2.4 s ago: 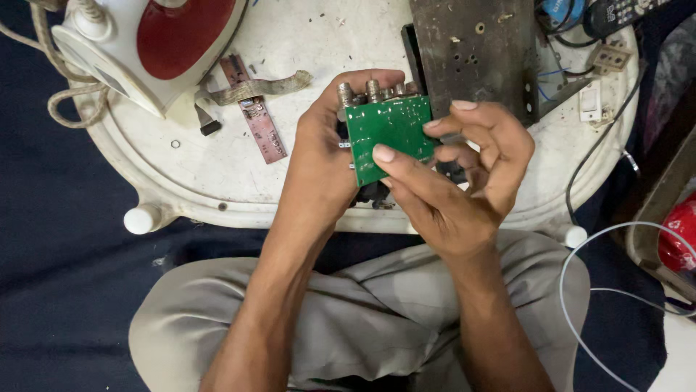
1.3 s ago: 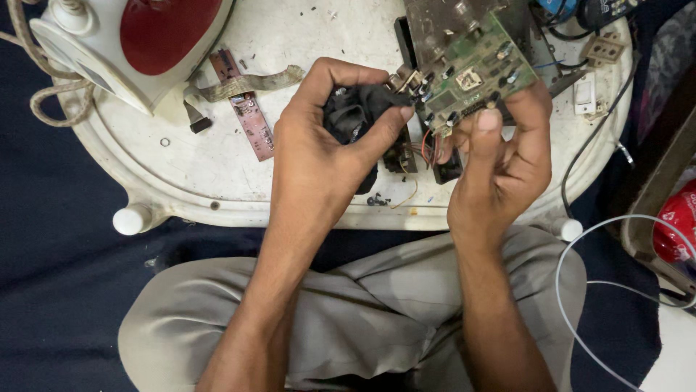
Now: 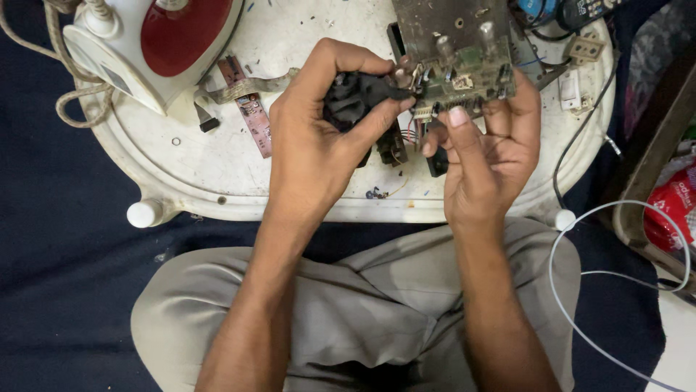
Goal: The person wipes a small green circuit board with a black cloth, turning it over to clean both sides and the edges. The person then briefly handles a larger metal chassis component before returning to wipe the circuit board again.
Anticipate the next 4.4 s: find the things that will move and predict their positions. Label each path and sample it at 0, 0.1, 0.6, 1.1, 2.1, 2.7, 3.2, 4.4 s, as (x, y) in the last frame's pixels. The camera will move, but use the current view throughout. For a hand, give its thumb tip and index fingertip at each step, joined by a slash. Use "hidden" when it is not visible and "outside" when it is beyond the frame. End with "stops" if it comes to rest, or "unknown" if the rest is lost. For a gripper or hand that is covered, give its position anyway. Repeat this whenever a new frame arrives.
small green circuit board: (462, 78) (464, 81) (453, 97) (425, 108) (387, 120) (386, 126) (386, 126) (400, 130)
black cloth: (357, 103) (358, 103) (352, 103) (343, 101) (331, 95) (332, 95) (333, 96) (353, 99)
left hand: (400, 101)/(376, 79) (399, 104)/(378, 82) (393, 108)/(372, 82) (369, 107)/(356, 81) (377, 101)/(349, 76) (353, 112)/(359, 79) (362, 116)/(360, 81) (362, 113)/(377, 77)
right hand: (458, 113)/(496, 73) (461, 117)/(505, 75) (459, 122)/(498, 92) (438, 137)/(457, 124) (397, 144)/(385, 154) (385, 148)/(375, 155) (382, 150)/(374, 157) (390, 150)/(418, 102)

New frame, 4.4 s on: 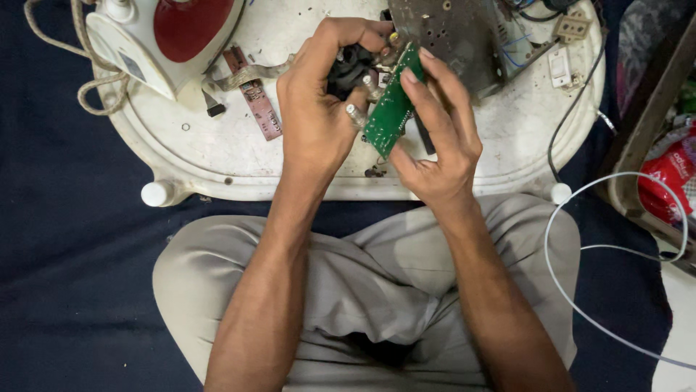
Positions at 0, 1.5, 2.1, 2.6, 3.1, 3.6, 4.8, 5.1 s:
small green circuit board: (393, 101) (434, 78) (421, 93) (411, 99) (396, 103) (393, 104) (429, 107) (430, 104)
black cloth: (349, 72) (352, 91) (346, 87) (341, 89) (338, 87) (340, 87) (369, 99) (368, 97)
left hand: (358, 87)/(368, 49) (379, 82)/(381, 45) (367, 83)/(368, 63) (358, 87)/(357, 68) (352, 87)/(349, 64) (351, 86)/(347, 66) (382, 98)/(387, 77) (380, 95)/(388, 72)
right hand: (387, 125)/(408, 73) (446, 94)/(434, 59) (422, 122)/(428, 65) (415, 129)/(422, 96) (387, 139)/(422, 83) (375, 152)/(400, 107) (427, 149)/(447, 86) (432, 147)/(446, 86)

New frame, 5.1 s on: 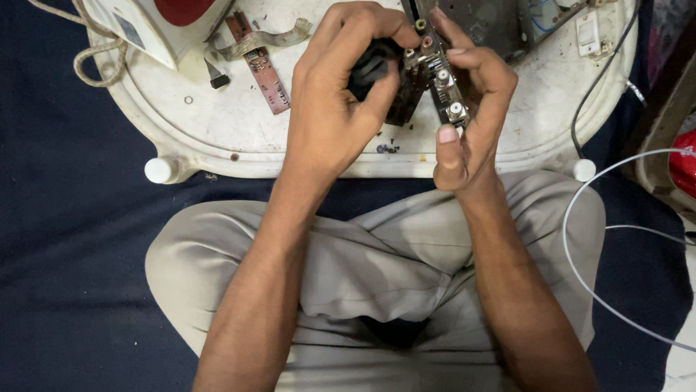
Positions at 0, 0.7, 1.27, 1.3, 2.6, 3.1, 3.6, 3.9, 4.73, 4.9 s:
small green circuit board: (444, 76) (461, 58) (452, 58) (452, 58) (443, 55) (440, 52) (440, 46) (434, 52) (430, 70) (432, 67)
black cloth: (375, 69) (387, 78) (387, 99) (387, 99) (391, 106) (370, 86) (358, 67) (353, 63) (376, 99) (377, 98)
left hand: (389, 66)/(398, 39) (400, 49)/(399, 33) (421, 82)/(428, 51) (420, 81)/(425, 46) (411, 81)/(413, 63) (357, 31)/(356, 27) (310, 12)/(314, 18) (319, 11)/(313, 1) (396, 78)/(402, 59) (394, 80)/(400, 58)
right hand: (445, 125)/(463, 56) (443, 106)/(487, 35) (420, 100)/(458, 35) (418, 99)/(456, 34) (424, 102)/(441, 37) (413, 98)/(431, 72) (412, 90)/(429, 73) (403, 95)/(422, 85) (410, 120)/(441, 57) (412, 121)/(454, 40)

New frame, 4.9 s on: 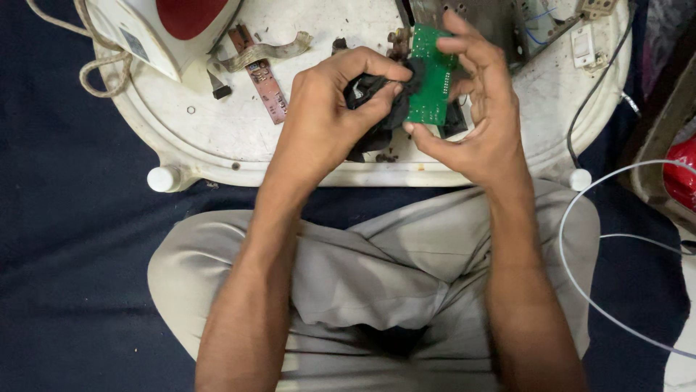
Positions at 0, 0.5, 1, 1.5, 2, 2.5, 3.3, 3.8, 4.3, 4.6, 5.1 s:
small green circuit board: (428, 76) (426, 84) (421, 78) (423, 80) (423, 96) (415, 115) (405, 135) (428, 126) (461, 99) (459, 100) (462, 112)
black cloth: (375, 107) (375, 106) (376, 104) (376, 89) (379, 103) (367, 116) (384, 119) (394, 105) (408, 100) (406, 100) (393, 105)
left hand: (392, 90)/(397, 69) (395, 98)/(395, 79) (389, 81)/(383, 68) (393, 89)/(389, 66) (396, 112)/(396, 93) (385, 118)/(380, 111) (398, 96)/(397, 84) (412, 99)/(412, 73) (430, 59)/(434, 39) (442, 72)/(438, 37) (421, 91)/(416, 70)
right hand: (410, 128)/(449, 51) (408, 134)/(442, 49) (405, 124)/(442, 43) (406, 122)/(448, 26) (407, 139)/(438, 45) (399, 143)/(428, 68) (393, 163)/(421, 91) (417, 156)/(445, 76) (433, 138)/(503, 37) (436, 139)/(489, 45) (441, 149)/(478, 59)

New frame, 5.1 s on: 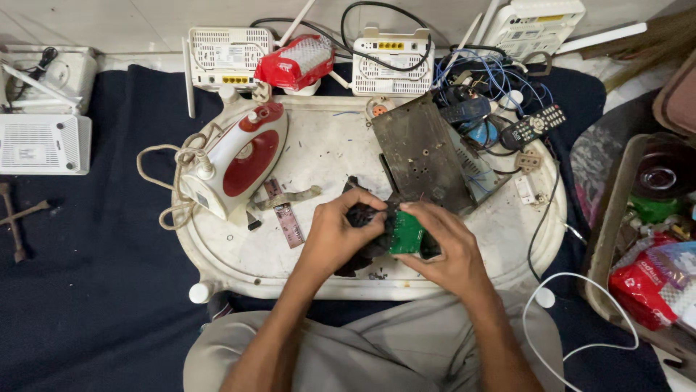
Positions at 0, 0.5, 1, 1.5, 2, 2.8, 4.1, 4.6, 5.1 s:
left hand: (379, 221)/(377, 209) (379, 233)/(381, 215) (366, 198)/(373, 193) (380, 218)/(381, 204) (382, 222)/(383, 208) (383, 219)/(382, 206) (384, 210)/(383, 197) (373, 197)/(370, 192) (388, 211)/(383, 197)
right hand: (399, 254)/(407, 205) (404, 280)/(404, 212) (398, 263)/(413, 199) (404, 276)/(407, 206) (416, 283)/(409, 207) (405, 273)/(412, 199) (390, 258)/(413, 191) stops

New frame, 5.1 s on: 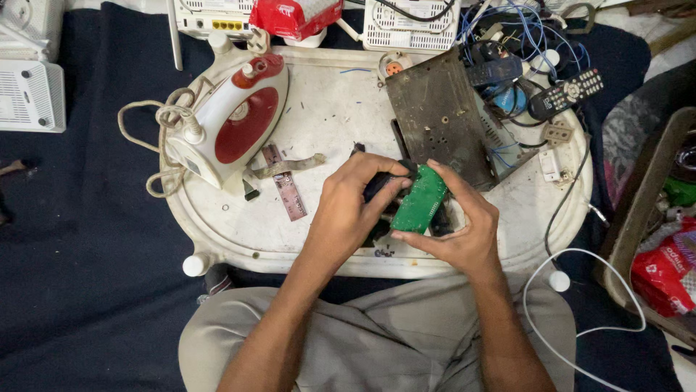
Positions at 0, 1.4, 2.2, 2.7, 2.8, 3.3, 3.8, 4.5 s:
small green circuit board: (419, 200) (420, 210) (420, 211) (417, 218) (420, 219) (436, 213) (451, 202) (453, 199)
black cloth: (383, 196) (386, 200) (379, 197) (377, 207) (380, 202) (387, 208) (396, 209) (397, 213)
left hand: (405, 186)/(400, 169) (400, 175)/(410, 168) (367, 153)/(375, 148) (403, 187)/(402, 173) (401, 190)/(402, 174) (390, 174)/(399, 165) (393, 170)/(399, 166) (409, 182)/(402, 167)
right hand: (397, 234)/(434, 163) (403, 245)/(433, 170) (398, 245)/(438, 168) (401, 254)/(429, 177) (403, 255)/(431, 176) (425, 259)/(445, 171) (483, 240)/(441, 175) (491, 211)/(445, 177)

